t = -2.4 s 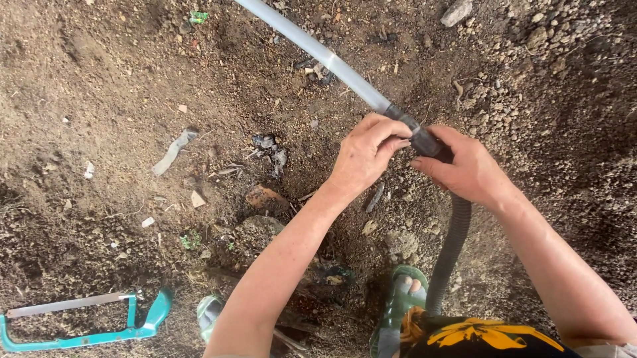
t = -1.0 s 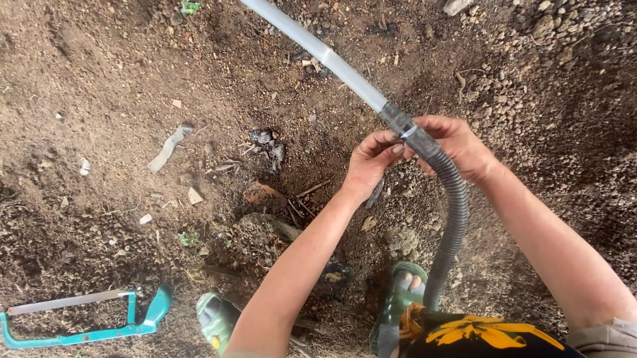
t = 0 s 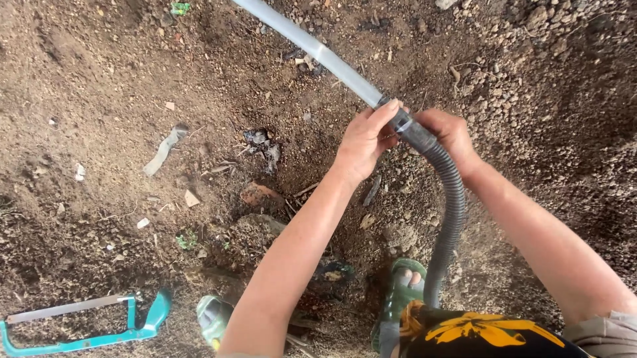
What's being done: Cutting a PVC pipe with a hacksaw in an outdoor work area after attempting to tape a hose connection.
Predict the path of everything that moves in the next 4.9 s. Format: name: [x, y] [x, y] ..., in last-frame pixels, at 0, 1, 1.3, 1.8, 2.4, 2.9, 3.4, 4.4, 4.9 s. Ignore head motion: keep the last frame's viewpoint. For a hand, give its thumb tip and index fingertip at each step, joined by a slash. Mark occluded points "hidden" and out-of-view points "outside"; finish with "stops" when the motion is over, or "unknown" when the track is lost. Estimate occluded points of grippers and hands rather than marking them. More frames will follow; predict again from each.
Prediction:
light gray PVC pipe: [311, 46] [303, 45] [306, 49] [310, 53] [304, 51] [299, 49] [317, 42] [325, 48] [321, 41]
dark gray corrugated hose: [455, 199] [456, 206] [453, 208] [455, 212] [446, 206] [439, 213] [452, 206] [456, 204] [457, 196]
strip of black tape: [410, 119] [425, 105] [416, 115] [421, 119] [417, 113] [410, 160] [431, 123] [416, 125] [421, 109]
left hand: [398, 104]/[400, 107] [395, 114]/[399, 112] [389, 113]/[395, 111] [399, 128]/[398, 115] [398, 127]/[394, 116] [389, 127]/[392, 117] [386, 140]/[382, 137] [402, 140]/[402, 136] [396, 139]/[396, 137]
right hand: [407, 136]/[406, 127] [437, 75]/[437, 84] [425, 109]/[419, 109] [431, 117]/[426, 113] [426, 104]/[421, 98] [427, 125]/[448, 173] [446, 124]/[449, 119] [428, 122]/[435, 129] [441, 106]/[445, 105]

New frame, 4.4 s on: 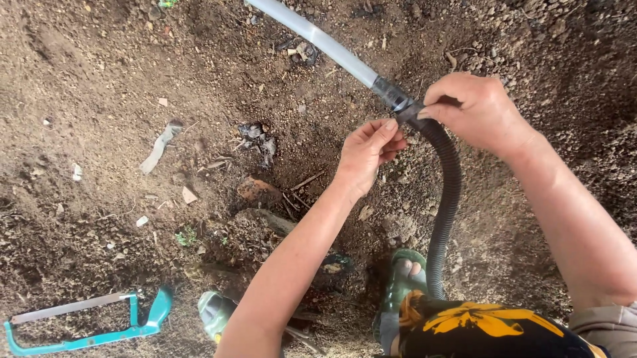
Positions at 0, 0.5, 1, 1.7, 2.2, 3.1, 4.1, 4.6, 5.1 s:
light gray PVC pipe: [317, 37] [313, 30] [313, 30] [313, 30] outside outside outside outside outside
dark gray corrugated hose: [451, 191] [451, 183] [451, 183] [451, 183] [452, 182] [448, 60] [514, 285] [504, 273] [465, 296]
strip of black tape: [409, 112] [414, 96] [477, 66] hidden hidden hidden hidden hidden hidden
left hand: [395, 128]/[395, 125] [390, 127]/[390, 126] [375, 132]/[377, 128] [356, 158]/[359, 157] [313, 161]/[320, 159] [260, 155]/[268, 144] [296, 129]/[304, 137] [314, 133]/[322, 137] outside
right hand: [421, 109]/[428, 116] [434, 92]/[437, 91] [490, 76]/[500, 64] [451, 81]/[440, 92] [382, 139]/[398, 138] [427, 94]/[466, 87] [422, 102]/[465, 95] [425, 126]/[444, 118] [348, 195]/[363, 172]

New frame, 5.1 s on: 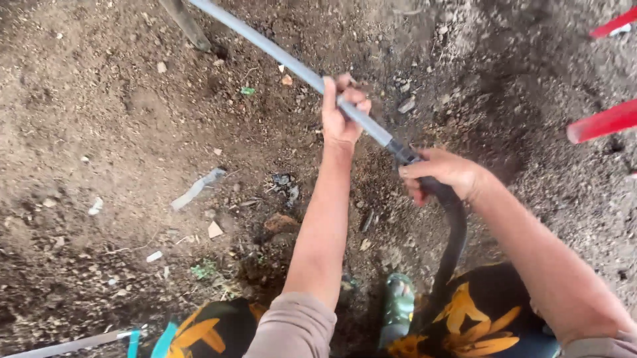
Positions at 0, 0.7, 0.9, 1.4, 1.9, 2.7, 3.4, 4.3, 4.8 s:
light gray PVC pipe: [297, 68] [295, 68] [291, 72] [300, 78] [313, 79] [313, 88] [302, 92] [306, 83] [316, 93]
dark gray corrugated hose: [457, 229] [444, 233] [446, 228] [445, 228] [454, 237] [451, 223] [447, 221] [434, 209] [425, 224]
left hand: [324, 77]/[342, 83] [333, 72]/[341, 93] [316, 74]/[324, 95] [315, 67]/[327, 83] [325, 65]/[336, 77] [340, 86]/[349, 105] [358, 146]/[357, 147] [326, 173]/[326, 175] [257, 191]/[249, 179]
right hand: [400, 177]/[397, 176] [382, 187]/[397, 179] [388, 192]/[398, 192] [392, 191]/[397, 189] [407, 179]/[412, 171] [398, 199]/[407, 189] [403, 186]/[406, 170] [389, 147]/[396, 131] [377, 155]/[379, 147]

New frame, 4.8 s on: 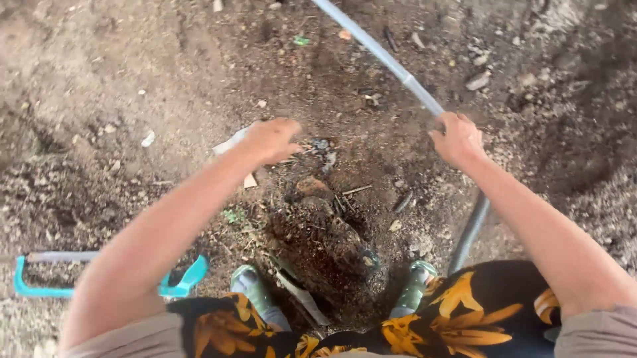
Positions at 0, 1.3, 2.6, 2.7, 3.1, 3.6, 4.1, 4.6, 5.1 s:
light gray PVC pipe: [380, 54] [371, 56] [358, 25] [347, 18] [353, 47] [364, 63] [335, 32] [317, 6] [321, 11]
dark gray corrugated hose: [476, 221] [429, 286] stops
teal hacksaw: [70, 290] [98, 272] [627, 50] outside [470, 94] [425, 52] [375, 81] [376, 98] [379, 95]
left hand: [299, 151]/[293, 137] [124, 267]/[113, 280] [423, 83]/[425, 76] [435, 83]/[441, 68] [401, 113]/[398, 104] [395, 108]/[393, 106] [393, 100]/[392, 106] [402, 97]/[401, 93] [414, 103]/[406, 95]
right hand: [434, 135]/[439, 126] [343, 185]/[340, 183] [589, 148]/[581, 162] outside/[634, 173] [405, 174]/[404, 180] [362, 158]/[362, 167] [336, 177]/[336, 187] [327, 202]/[328, 209] [334, 193]/[335, 199]

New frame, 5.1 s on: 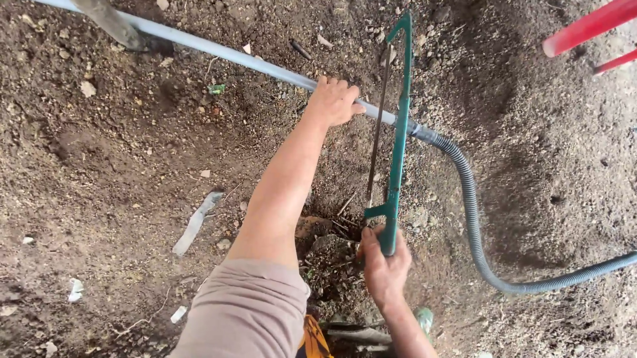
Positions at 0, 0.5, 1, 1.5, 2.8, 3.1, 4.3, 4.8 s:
light gray PVC pipe: [234, 56] [258, 63] [269, 67] [279, 72] [245, 61] [249, 62] [356, 32] [356, 32]
teal hacksaw: [400, 134] [389, 131] [385, 131] [379, 124] [381, 116] [384, 121] [378, 124] [378, 124]
left hand: [366, 106]/[352, 100] [366, 103]/[351, 101] [366, 104]/[351, 100] [366, 106]/[351, 101] [364, 103]/[351, 102] [363, 103]/[348, 105] outside outside
right hand: [369, 234]/[370, 238] [363, 228]/[364, 233] [360, 226]/[362, 233] [356, 214]/[355, 220] [349, 203]/[346, 210] [348, 204]/[347, 210] unknown

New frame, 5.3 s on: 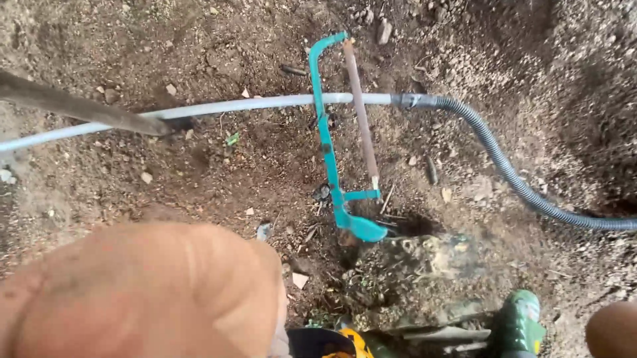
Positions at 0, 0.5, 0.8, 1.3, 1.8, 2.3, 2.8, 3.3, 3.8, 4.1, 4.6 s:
light gray PVC pipe: [214, 107] [214, 107] [223, 109] [232, 107] [232, 108] [226, 110] [222, 114] [220, 115] [222, 114] [225, 115] [230, 114]
teal hacksaw: [326, 144] [322, 142] [333, 137] [397, 118] [378, 131] [372, 134] [363, 139] [360, 142] [358, 139] [362, 119] [363, 121]
left hand: outside [290, 51]/[290, 50] [277, 104]/[280, 94] [352, 108]/[349, 109] [359, 103]/[349, 110] [359, 105]/[346, 110] [358, 107]/[349, 111] stops
right hand: [549, 206]/[579, 196] [334, 241]/[336, 199] [342, 234]/[344, 192] [408, 217]/[417, 183] [391, 220]/[394, 190] [390, 222]/[392, 196] [381, 227]/[387, 196] [377, 229]/[383, 197] [374, 226]/[378, 195] [370, 192]/[373, 169] [369, 200]/[375, 170]

